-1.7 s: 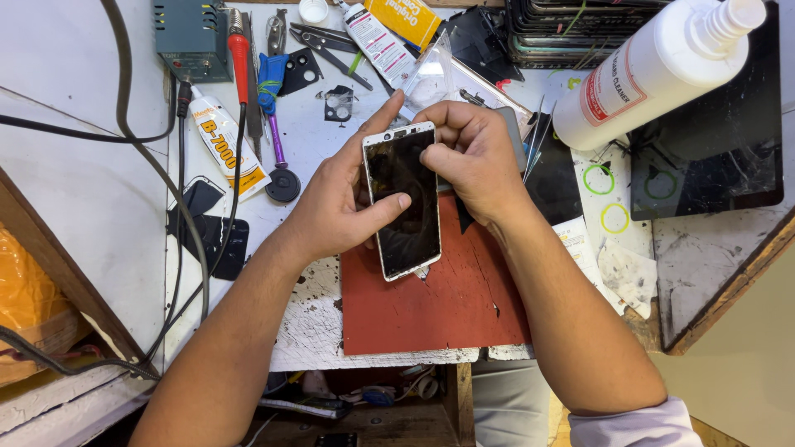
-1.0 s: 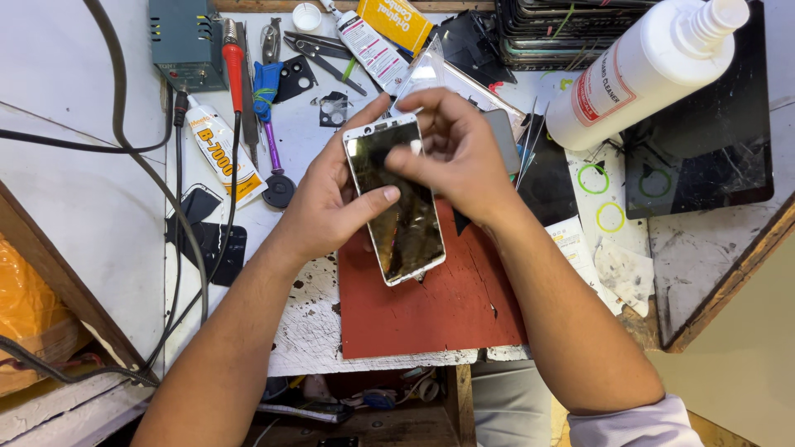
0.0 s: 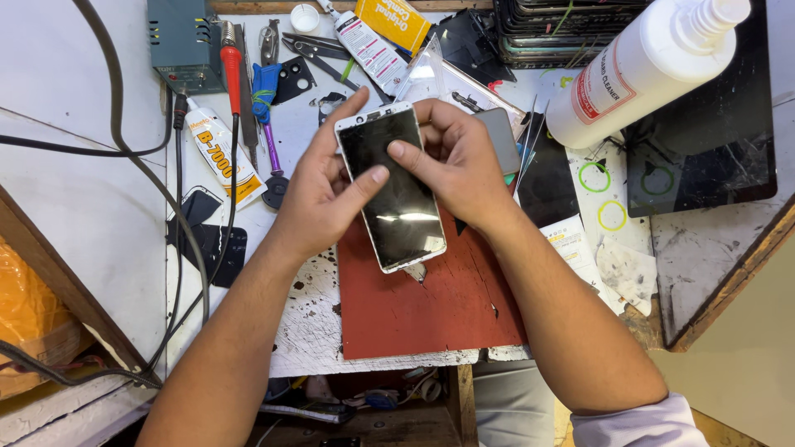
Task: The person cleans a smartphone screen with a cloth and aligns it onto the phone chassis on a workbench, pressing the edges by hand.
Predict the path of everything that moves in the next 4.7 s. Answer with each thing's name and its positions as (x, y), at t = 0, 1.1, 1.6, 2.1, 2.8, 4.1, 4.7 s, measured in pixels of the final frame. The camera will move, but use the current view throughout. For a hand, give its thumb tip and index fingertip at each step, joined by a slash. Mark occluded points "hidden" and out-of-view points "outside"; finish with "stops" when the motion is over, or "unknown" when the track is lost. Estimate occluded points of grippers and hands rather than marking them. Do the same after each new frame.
white-framed smartphone with black screen: (393, 187) (405, 196) (418, 197) (415, 148) (387, 98) (361, 109) (370, 102)
left hand: (382, 177)/(362, 93) (366, 148)/(362, 155) (388, 172)/(378, 140) (382, 168)/(389, 146) (376, 153)/(365, 114) (335, 127)/(340, 140) (338, 138)/(344, 153)
right hand: (393, 147)/(392, 129) (396, 152)/(391, 132) (412, 144)/(405, 135) (439, 115)/(440, 99) (405, 159)/(396, 118) (380, 185)/(375, 145) (390, 175)/(382, 134)

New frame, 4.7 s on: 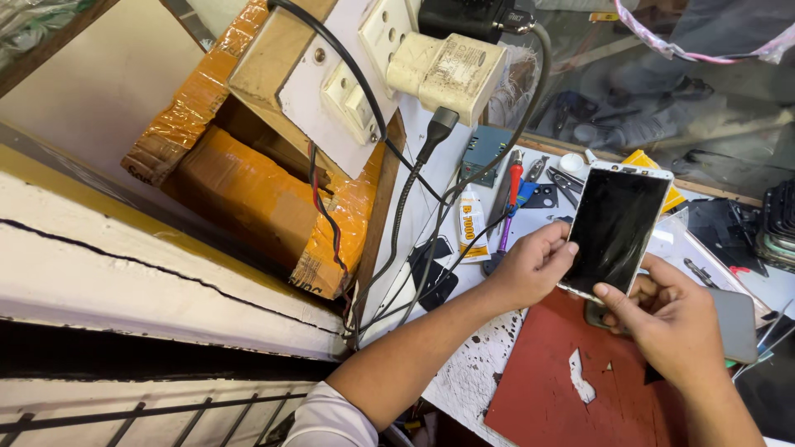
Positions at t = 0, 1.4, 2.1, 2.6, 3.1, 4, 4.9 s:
white-framed smartphone with black screen: (614, 232) (621, 223) (608, 226) (597, 209) (599, 208) (620, 245) (622, 245)
left hand: (574, 245)/(570, 257) (585, 278)/(600, 228) (583, 247)/(596, 229) (577, 239)/(587, 219) (577, 242)/(586, 221) (547, 232)/(561, 236) (578, 251)/(594, 251)
right hand: (602, 291)/(608, 259) (640, 266)/(636, 244) (616, 266)/(621, 235) (690, 257)/(678, 245) (668, 258)/(654, 243) (625, 267)/(624, 243) (664, 254)/(627, 239)

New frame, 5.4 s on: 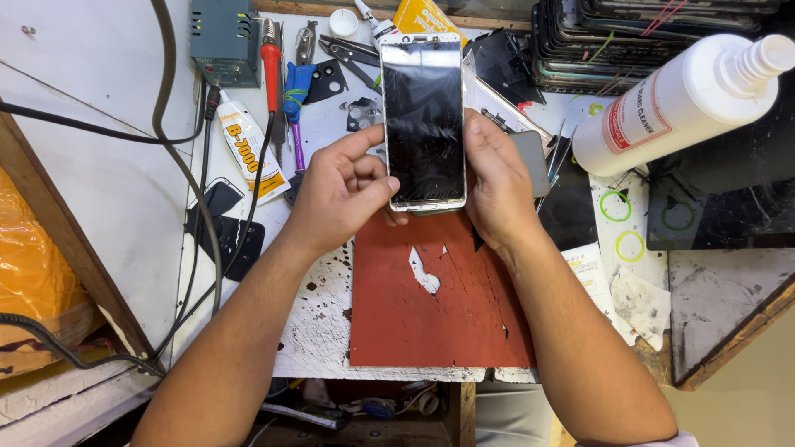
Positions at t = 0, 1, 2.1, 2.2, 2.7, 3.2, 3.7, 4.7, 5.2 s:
white-framed smartphone with black screen: (424, 123) (424, 125) (438, 109) (427, 115) (412, 122) (400, 117) (414, 119) stops
left hand: (393, 183)/(403, 129) (395, 185)/(403, 130) (395, 175)/(413, 147) (402, 182)/(408, 146) (405, 194)/(398, 127) (395, 179)/(392, 124) (400, 185)/(395, 122) stops
right hand: (477, 117)/(431, 110) (465, 121)/(429, 114) (465, 122)/(442, 114) (454, 129)/(434, 118) (439, 142)/(421, 117) (423, 186)/(428, 96) (440, 156)/(430, 110) stops

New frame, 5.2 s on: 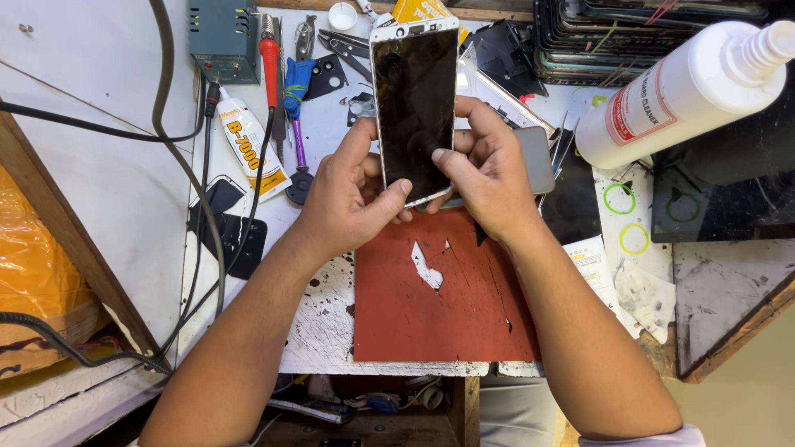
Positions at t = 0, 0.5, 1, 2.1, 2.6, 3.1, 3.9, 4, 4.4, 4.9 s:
white-framed smartphone with black screen: (415, 113) (416, 114) (417, 114) (414, 115) (425, 129) (408, 118) (375, 123) stops
left hand: (403, 184)/(397, 122) (404, 185)/(400, 128) (403, 186)/(399, 128) (407, 187)/(402, 122) (412, 192)/(416, 141) (402, 167)/(403, 134) (376, 158)/(376, 124) (374, 155)/(377, 121) (374, 157)/(381, 126) (376, 158)/(379, 128)
right hand: (443, 155)/(433, 105) (445, 154)/(434, 107) (446, 153)/(434, 106) (442, 141)/(432, 100) (458, 113)/(442, 136) (437, 147)/(432, 114) (408, 188)/(407, 115) (407, 188)/(406, 115) (407, 188)/(406, 114) (402, 196)/(400, 120)

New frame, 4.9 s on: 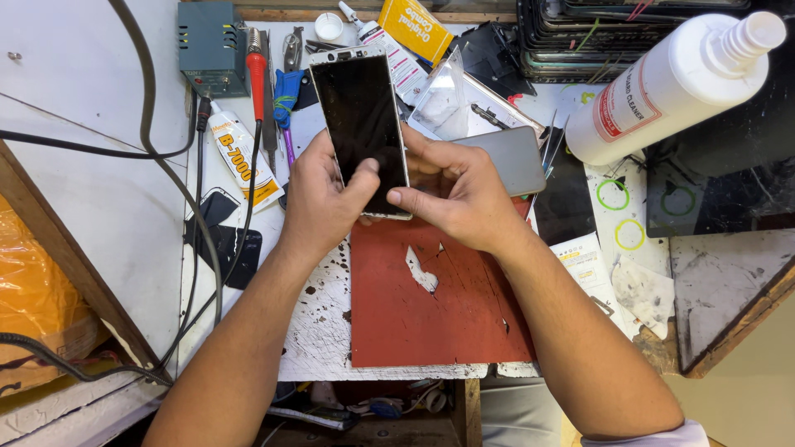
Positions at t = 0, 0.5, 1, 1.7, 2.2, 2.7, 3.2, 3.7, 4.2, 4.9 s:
white-framed smartphone with black screen: (363, 134) (362, 135) (361, 137) (358, 140) (360, 141) (359, 141) (359, 141) (400, 144) stops
left hand: (367, 163)/(370, 134) (368, 166)/(369, 148) (367, 165)/(369, 149) (365, 164)/(369, 158) (365, 164)/(371, 158) (364, 163)/(371, 156) (363, 162)/(372, 156) (379, 158)/(390, 177) (375, 155)/(365, 187) (396, 174)/(395, 174)
right hand: (394, 199)/(389, 125) (393, 202)/(388, 125) (394, 204)/(386, 129) (391, 207)/(384, 133) (392, 208)/(385, 134) (393, 208)/(386, 132) (394, 206)/(387, 130) (463, 113)/(443, 108) (480, 115)/(471, 96) (433, 150)/(421, 140)

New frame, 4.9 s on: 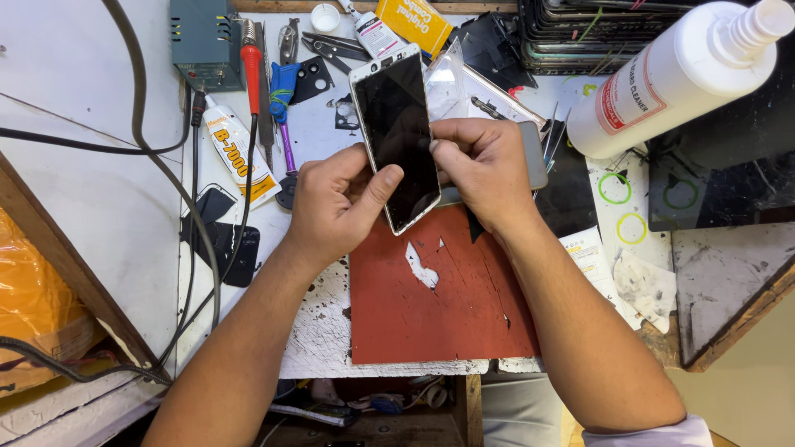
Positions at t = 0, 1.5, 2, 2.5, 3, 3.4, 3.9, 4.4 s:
right hand: (432, 144)/(420, 134) (429, 147)/(416, 134) (435, 143)/(423, 135) (432, 141)/(423, 137) (433, 139)/(428, 143) stops

